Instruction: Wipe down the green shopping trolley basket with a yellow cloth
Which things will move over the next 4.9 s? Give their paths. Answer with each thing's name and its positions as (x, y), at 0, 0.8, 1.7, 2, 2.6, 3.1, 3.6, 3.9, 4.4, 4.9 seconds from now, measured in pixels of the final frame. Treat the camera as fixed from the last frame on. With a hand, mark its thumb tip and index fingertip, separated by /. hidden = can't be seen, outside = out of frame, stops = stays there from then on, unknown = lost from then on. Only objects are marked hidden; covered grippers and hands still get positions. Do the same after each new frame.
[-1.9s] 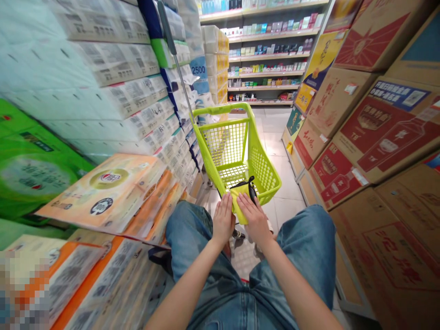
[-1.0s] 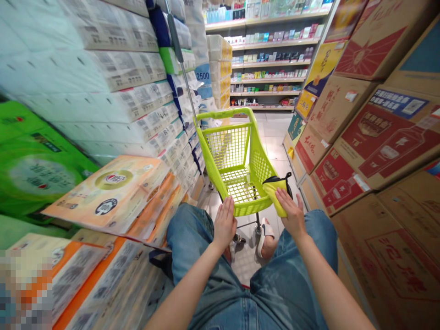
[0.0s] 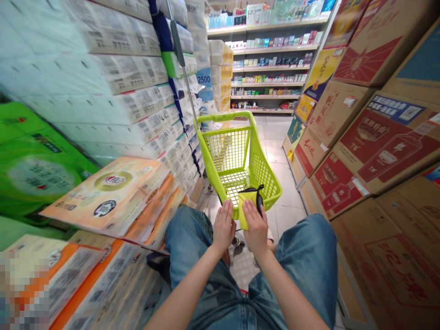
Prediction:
yellow cloth with black trim: (249, 206) (241, 208) (264, 200) (264, 200) (274, 197) (254, 204) (248, 206) (257, 203) (274, 197) (274, 197)
left hand: (229, 221)/(232, 203) (230, 220)/(232, 203) (228, 219)/(232, 203) (228, 219)/(232, 203) (226, 219)/(232, 203) (223, 224)/(234, 203) (224, 224)/(234, 203) (224, 223)/(234, 203) (216, 228)/(234, 204) (217, 228)/(234, 205)
right hand: (250, 220)/(244, 202) (244, 224)/(234, 205) (270, 215)/(260, 198) (263, 215)/(256, 196) (275, 214)/(268, 195) (262, 219)/(250, 202) (252, 221)/(243, 201) (264, 218)/(253, 203) (276, 210)/(272, 195) (275, 211)/(272, 196)

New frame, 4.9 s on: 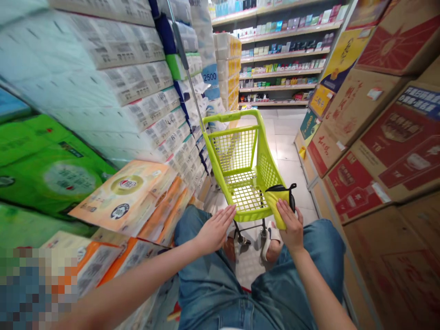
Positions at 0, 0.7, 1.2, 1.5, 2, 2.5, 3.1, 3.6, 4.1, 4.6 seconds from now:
yellow cloth with black trim: (280, 205) (273, 208) (248, 214) (283, 204) (262, 211) (245, 215) (247, 215) (281, 206) (276, 208) (248, 214)
left hand: (221, 234)/(237, 212) (228, 224)/(237, 209) (230, 224)/(236, 209) (229, 224)/(237, 209) (237, 226)/(237, 210) stops
right hand: (281, 219)/(277, 204) (280, 223)/(267, 206) (255, 229)/(243, 214) (286, 220)/(278, 202) (273, 226)/(260, 211) (249, 233)/(238, 215) (252, 231)/(243, 212) (279, 224)/(271, 204) (283, 225)/(271, 207) (255, 230)/(243, 213)

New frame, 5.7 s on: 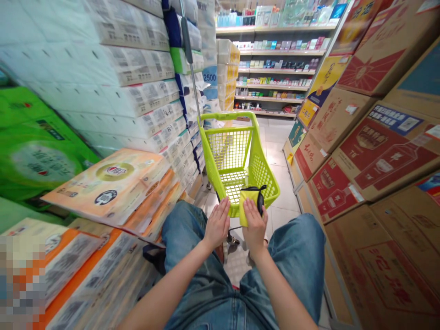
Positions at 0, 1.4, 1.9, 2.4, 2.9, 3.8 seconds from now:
yellow cloth with black trim: (250, 204) (247, 204) (273, 194) (252, 203) (238, 206) (255, 203)
right hand: (248, 218)/(244, 201) (247, 216)/(241, 198) (276, 210)/(270, 193) (260, 218)/(249, 201) (241, 221)/(234, 202) (266, 217)/(254, 203)

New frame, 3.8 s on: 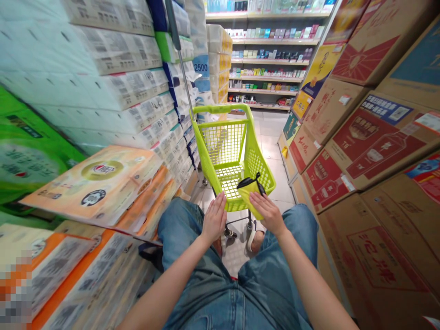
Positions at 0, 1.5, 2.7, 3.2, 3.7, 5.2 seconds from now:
yellow cloth with black trim: (251, 196) (271, 190) (270, 190) (236, 200) (234, 204) (265, 193)
right hand: (263, 209)/(250, 196) (275, 206)/(268, 187) (272, 204)/(262, 189) (243, 215)/(231, 200) (240, 218)/(231, 202) (263, 209)/(258, 190)

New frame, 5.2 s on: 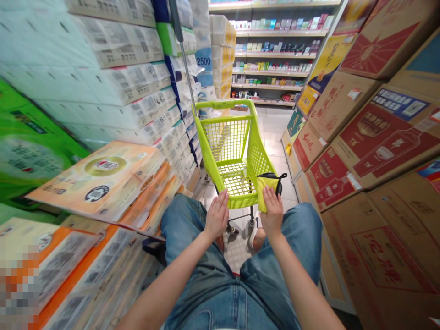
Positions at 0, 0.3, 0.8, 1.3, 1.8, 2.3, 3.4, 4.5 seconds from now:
yellow cloth with black trim: (268, 191) (237, 198) (263, 192) (267, 192) (242, 198) (272, 188) (275, 188) (271, 187)
right hand: (266, 207)/(262, 188) (239, 213)/(230, 195) (270, 205)/(260, 191) (266, 210)/(262, 190) (249, 215)/(238, 198) (279, 204)/(270, 187) (281, 203)/(273, 188) (278, 199)/(268, 185)

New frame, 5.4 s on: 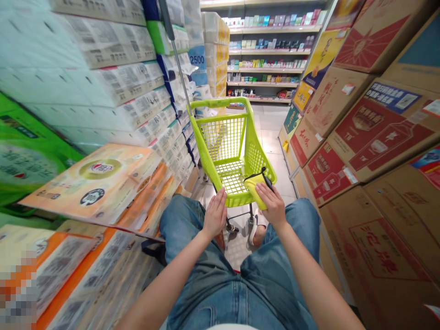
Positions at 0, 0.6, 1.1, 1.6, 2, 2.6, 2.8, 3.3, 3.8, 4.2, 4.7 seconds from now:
green shopping trolley: (230, 152) (231, 151) (233, 151) (231, 152) (231, 152) (230, 152) (231, 153) (229, 153) (230, 153) (236, 154) (250, 152)
yellow cloth with black trim: (258, 190) (237, 195) (271, 183) (235, 196) (271, 184) (237, 195) (260, 189) (235, 195) (270, 184) (279, 183) (290, 186)
left hand: (224, 207)/(227, 192) (225, 207)/(227, 192) (224, 207)/(227, 192) (224, 207)/(227, 193) (224, 207)/(227, 192) (224, 207)/(227, 192) (224, 207)/(227, 192) (224, 207)/(226, 192) (224, 207)/(227, 192) (238, 208)/(239, 191) (252, 206)/(251, 188)
right hand: (265, 200)/(254, 186) (238, 207)/(231, 189) (275, 196)/(266, 181) (239, 210)/(229, 193) (278, 197)/(268, 183) (245, 209)/(233, 194) (269, 202)/(258, 188) (238, 211)/(228, 193) (277, 197)/(266, 182) (283, 193)/(275, 182) (293, 196)/(287, 184)

